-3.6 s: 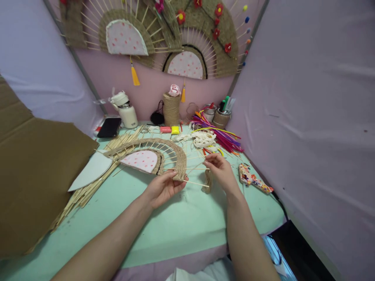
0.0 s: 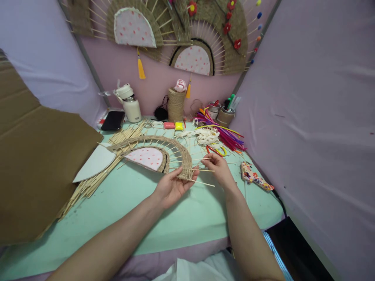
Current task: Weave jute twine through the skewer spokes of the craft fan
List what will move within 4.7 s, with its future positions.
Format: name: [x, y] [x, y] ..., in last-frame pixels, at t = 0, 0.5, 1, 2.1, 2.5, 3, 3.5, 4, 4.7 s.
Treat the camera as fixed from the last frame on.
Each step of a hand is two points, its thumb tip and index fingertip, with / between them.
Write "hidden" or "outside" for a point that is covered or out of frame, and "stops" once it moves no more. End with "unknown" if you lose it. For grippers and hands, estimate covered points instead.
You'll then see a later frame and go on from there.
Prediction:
half-woven jute and skewer fan: [153, 148] [154, 153] [155, 160] [155, 158] [160, 155] [175, 145] [155, 152] [150, 158] [145, 162]
left hand: [184, 168]/[193, 166] [183, 179]/[192, 176] [178, 196]/[188, 195] [162, 187]/[172, 182] [155, 183]/[156, 171] [162, 158]/[172, 154] [149, 157]/[153, 148] [143, 177]/[149, 144] [141, 170]/[152, 150]
right hand: [202, 160]/[204, 160] [207, 156]/[207, 157] [204, 167]/[204, 169] [190, 168]/[184, 162] [197, 166]/[193, 166] [188, 147]/[186, 133] [153, 156]/[150, 161] [146, 157]/[145, 161] [141, 157]/[137, 158]

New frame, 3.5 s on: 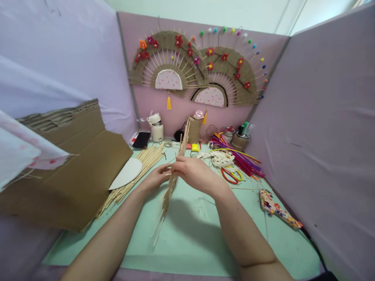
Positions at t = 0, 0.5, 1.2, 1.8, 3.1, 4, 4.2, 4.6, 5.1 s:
half-woven jute and skewer fan: [177, 168] [174, 173] [171, 175] [171, 176] [176, 174] [179, 166] [179, 167] [180, 164] [184, 165]
small bundle of jute twine: [249, 205] [249, 205] [249, 205] [249, 205] [249, 205] [249, 205] [249, 205] [186, 189] [200, 184]
left hand: [171, 172]/[175, 165] [169, 188]/[175, 161] [168, 182]/[176, 166] [169, 175]/[171, 172] [171, 175]/[169, 175] [186, 152]/[183, 148] [188, 152]/[184, 150] [185, 152]/[181, 150] [189, 156]/[185, 157]
right hand: [177, 171]/[174, 175] [171, 172]/[169, 175] [168, 171]/[166, 171] [169, 172]/[169, 170] [186, 150]/[185, 143] [184, 147]/[182, 147] [184, 147]/[183, 147] [197, 140]/[196, 135] [206, 136]/[202, 125]

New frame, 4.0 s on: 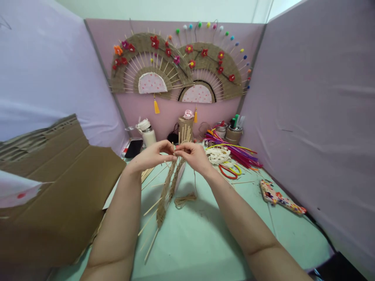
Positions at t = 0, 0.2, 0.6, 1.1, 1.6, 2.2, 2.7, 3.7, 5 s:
half-woven jute and skewer fan: [174, 173] [174, 174] [174, 171] [177, 173] [175, 173] [176, 171] [168, 173] [191, 167] [189, 164]
small bundle of jute twine: [185, 200] [185, 200] [184, 196] [197, 190] [197, 192] [197, 192] [197, 192] [197, 192] [211, 182]
left hand: [178, 158]/[175, 153] [180, 157]/[176, 155] [177, 157]/[173, 156] [182, 162]/[177, 163] [176, 161]/[171, 163] [170, 154]/[163, 158] [165, 157]/[161, 163] [194, 156]/[200, 146] [196, 148]/[185, 122]
right hand: [176, 152]/[174, 152] [176, 151]/[175, 152] [188, 143]/[187, 138] [195, 138]/[190, 127] [192, 142]/[193, 137] [189, 143]/[190, 137] [189, 140]/[186, 139] [206, 151]/[204, 153] [217, 131]/[213, 129]

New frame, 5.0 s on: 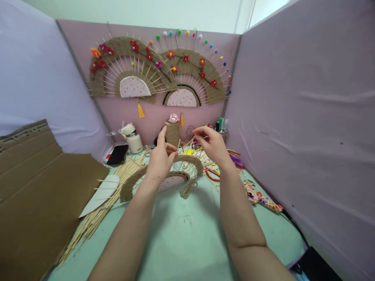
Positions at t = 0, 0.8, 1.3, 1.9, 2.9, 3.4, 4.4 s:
half-woven jute and skewer fan: [170, 170] [170, 170] [167, 169] [167, 169] [178, 169] [163, 165] [163, 164]
small bundle of jute twine: [189, 188] [195, 189] [197, 191] stops
left hand: [177, 153]/[165, 127] [176, 153]/[162, 127] [161, 146]/[143, 118] [151, 152]/[148, 143] [161, 147]/[164, 150] [148, 145]/[151, 146] [186, 157]/[189, 155]
right hand: [196, 136]/[193, 134] [198, 156]/[202, 159] [193, 156]/[192, 157] [194, 156]/[194, 159] [217, 157]/[215, 159] [197, 161]/[196, 161] [197, 162]/[194, 162]

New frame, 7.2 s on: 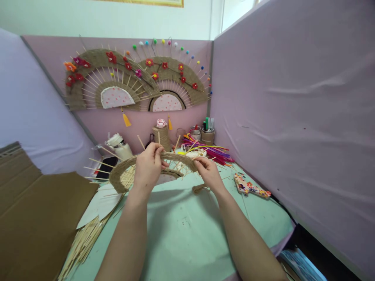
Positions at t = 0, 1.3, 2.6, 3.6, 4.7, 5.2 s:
half-woven jute and skewer fan: [158, 167] [156, 169] [135, 157] [124, 156] [125, 159] [126, 159]
small bundle of jute twine: [199, 188] [198, 188] [196, 199] [199, 192] [202, 205] [200, 206]
left hand: [162, 149]/[164, 151] [183, 171]/[179, 156] [158, 178]/[156, 172] [144, 176]/[145, 168] [146, 176]/[149, 171] [145, 177]/[150, 172]
right hand: [195, 161]/[191, 162] [193, 161]/[197, 165] [183, 173]/[190, 179] [195, 164]/[192, 167] [198, 191]/[194, 189] [189, 197]/[188, 196]

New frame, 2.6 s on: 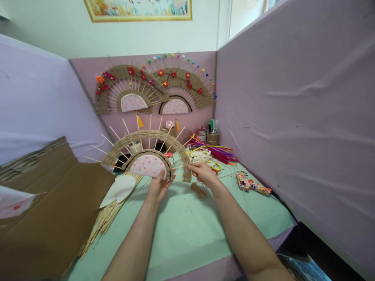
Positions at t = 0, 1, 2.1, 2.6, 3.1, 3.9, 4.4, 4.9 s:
half-woven jute and skewer fan: [148, 151] [139, 150] [140, 153] [140, 152] [149, 155] [156, 160] [160, 164] [162, 168]
small bundle of jute twine: [199, 190] [201, 183] [203, 195] [201, 196] [198, 197] [198, 198] stops
left hand: [166, 169]/[164, 165] [155, 167]/[155, 161] [156, 168]/[158, 163] [155, 168]/[159, 164] [162, 170]/[165, 165] [173, 176]/[177, 173] [177, 177]/[179, 173] [181, 179]/[185, 175]
right hand: [187, 166]/[193, 172] [197, 158]/[196, 161] [199, 181]/[196, 179] [192, 185]/[191, 185] [195, 182]/[193, 180] [198, 183]/[197, 187] [197, 183]/[199, 192] [193, 187]/[190, 193]

